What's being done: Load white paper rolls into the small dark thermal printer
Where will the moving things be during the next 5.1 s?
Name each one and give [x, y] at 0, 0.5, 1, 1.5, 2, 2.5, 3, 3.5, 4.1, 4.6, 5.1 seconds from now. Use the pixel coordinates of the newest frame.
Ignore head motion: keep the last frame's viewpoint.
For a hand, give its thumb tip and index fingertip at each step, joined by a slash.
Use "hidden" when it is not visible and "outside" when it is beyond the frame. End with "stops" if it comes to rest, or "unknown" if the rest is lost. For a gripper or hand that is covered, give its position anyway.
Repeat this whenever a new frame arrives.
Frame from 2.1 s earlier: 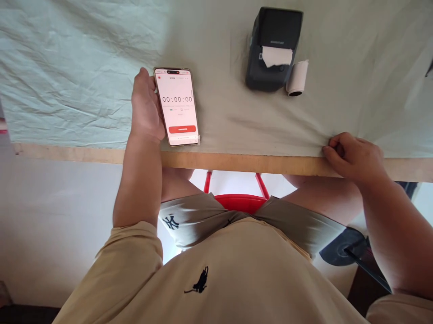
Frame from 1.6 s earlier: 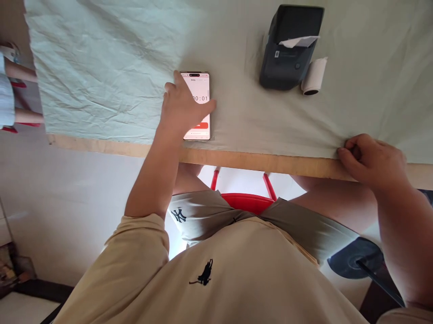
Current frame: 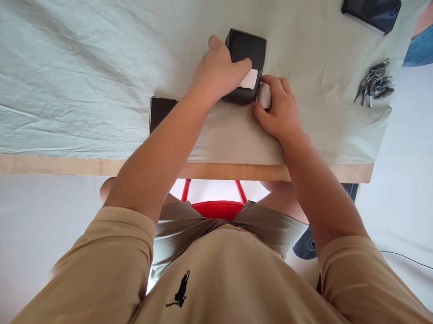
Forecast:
small dark thermal printer: [244, 66] [249, 71] [239, 121] [246, 119] [245, 124] [248, 129] stops
thin white paper roll: [265, 95] [268, 108] [277, 111] [278, 112] stops
thick white paper roll: hidden hidden hidden hidden [245, 134] [250, 128] [248, 127] [251, 134] [326, 108] [316, 108] [317, 109]
left hand: [247, 58]/[225, 55] [246, 66]/[244, 69] [217, 111]/[233, 114] [224, 110]/[238, 108] [221, 122]/[234, 108] [225, 123]/[235, 104] [228, 120]/[239, 104] [237, 125]/[244, 111] [229, 119]/[242, 114] stops
right hand: [259, 104]/[263, 80] [266, 115]/[262, 92] [273, 124]/[275, 98] [250, 140]/[264, 93] unknown

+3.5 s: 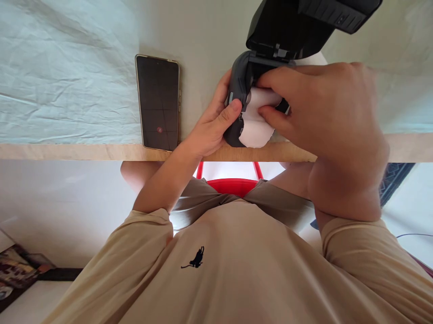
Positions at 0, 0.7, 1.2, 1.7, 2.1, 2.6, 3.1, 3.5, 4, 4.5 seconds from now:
thin white paper roll: [313, 59] [313, 59] [313, 59] [313, 59] [313, 59] [356, 56] [341, 57] [373, 45] [285, 83] [271, 90]
thick white paper roll: [262, 103] [418, 33] [389, 39] [389, 41] stops
left hand: [239, 90]/[252, 63] [229, 81]/[249, 69] [230, 84]/[248, 64] [229, 84]/[246, 65] [226, 84]/[245, 63] [227, 85]/[245, 66] [228, 84]/[243, 70] [226, 85]/[242, 71] [228, 84]/[245, 61] [227, 84]/[248, 62]
right hand: [273, 106]/[269, 96] [425, 45]/[418, 5] [359, 67]/[408, 17] [361, 61]/[360, 48] [305, 81]/[315, 46] [324, 86]/[362, 23] [332, 73]/[344, 41] [352, 67]/[363, 42] [285, 98]/[280, 80] [271, 104]/[278, 87]

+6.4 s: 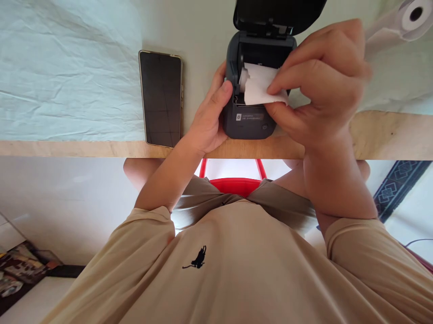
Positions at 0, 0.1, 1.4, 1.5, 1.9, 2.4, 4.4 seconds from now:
small dark thermal printer: [256, 85] [254, 84] [258, 84] [257, 79] [257, 82] [259, 86] [262, 93]
thin white paper roll: [262, 83] [255, 86] [257, 97] [256, 96] hidden hidden [263, 98]
left hand: [231, 74]/[244, 62] [230, 83]/[240, 60] [246, 117]/[241, 59] [246, 116]/[238, 59] [248, 119]/[238, 58] [238, 94]/[246, 69] [232, 83]/[252, 70]
right hand: [273, 100]/[271, 90] [261, 119]/[260, 103] [308, 70]/outside [299, 84]/[306, 15] [302, 105]/[284, 50] [269, 112]/[277, 40] [343, 31]/[304, 38]

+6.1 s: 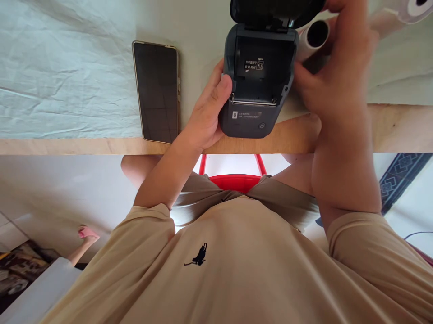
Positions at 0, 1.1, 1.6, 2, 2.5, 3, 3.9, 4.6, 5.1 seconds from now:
thick white paper roll: [407, 13] hidden hidden hidden [271, 76] [262, 75] [250, 84] [256, 92] hidden
left hand: [232, 65]/[248, 47] [229, 73]/[243, 53] [225, 75]/[242, 55] [230, 75]/[247, 52] [234, 90]/[247, 57] [236, 82]/[247, 57] [242, 96]/[236, 60] [244, 113]/[239, 58] [230, 116]/[244, 50]

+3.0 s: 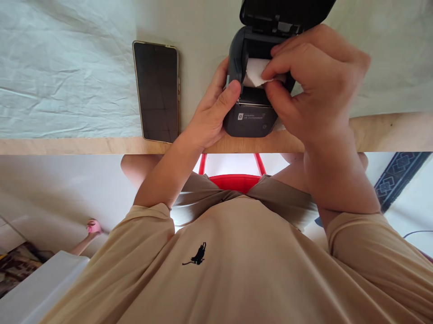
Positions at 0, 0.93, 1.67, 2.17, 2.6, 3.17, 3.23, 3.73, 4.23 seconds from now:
thick white paper roll: [262, 73] [253, 80] [257, 89] hidden hidden hidden hidden hidden [261, 84]
left hand: [237, 80]/[247, 56] [242, 94]/[237, 59] [244, 111]/[240, 57] [230, 115]/[244, 49] [239, 110]/[246, 63] [221, 72]/[250, 68] [220, 71]/[248, 64] [220, 67]/[250, 63] [235, 89]/[247, 62]
right hand: [281, 85]/[267, 77] [263, 114]/[272, 72] [311, 62]/outside [296, 86]/[294, 31] [271, 111]/[275, 44] [299, 91]/[297, 15] [288, 103]/[288, 25] [273, 123]/[288, 26] [353, 17]/[317, 15]

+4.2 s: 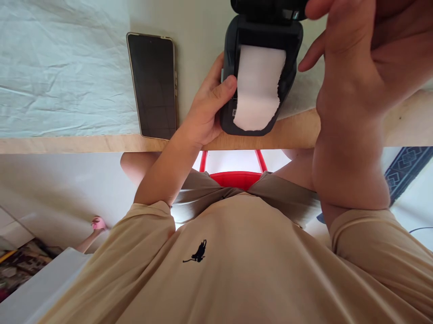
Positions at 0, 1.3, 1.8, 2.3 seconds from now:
small dark thermal printer: [260, 76] [259, 75] [258, 73] [244, 67]
thick white paper roll: [260, 74] hidden [348, 10] hidden
left hand: [233, 80]/[245, 50] [236, 81]/[245, 50] [235, 70]/[247, 47] [205, 63]/[233, 36]

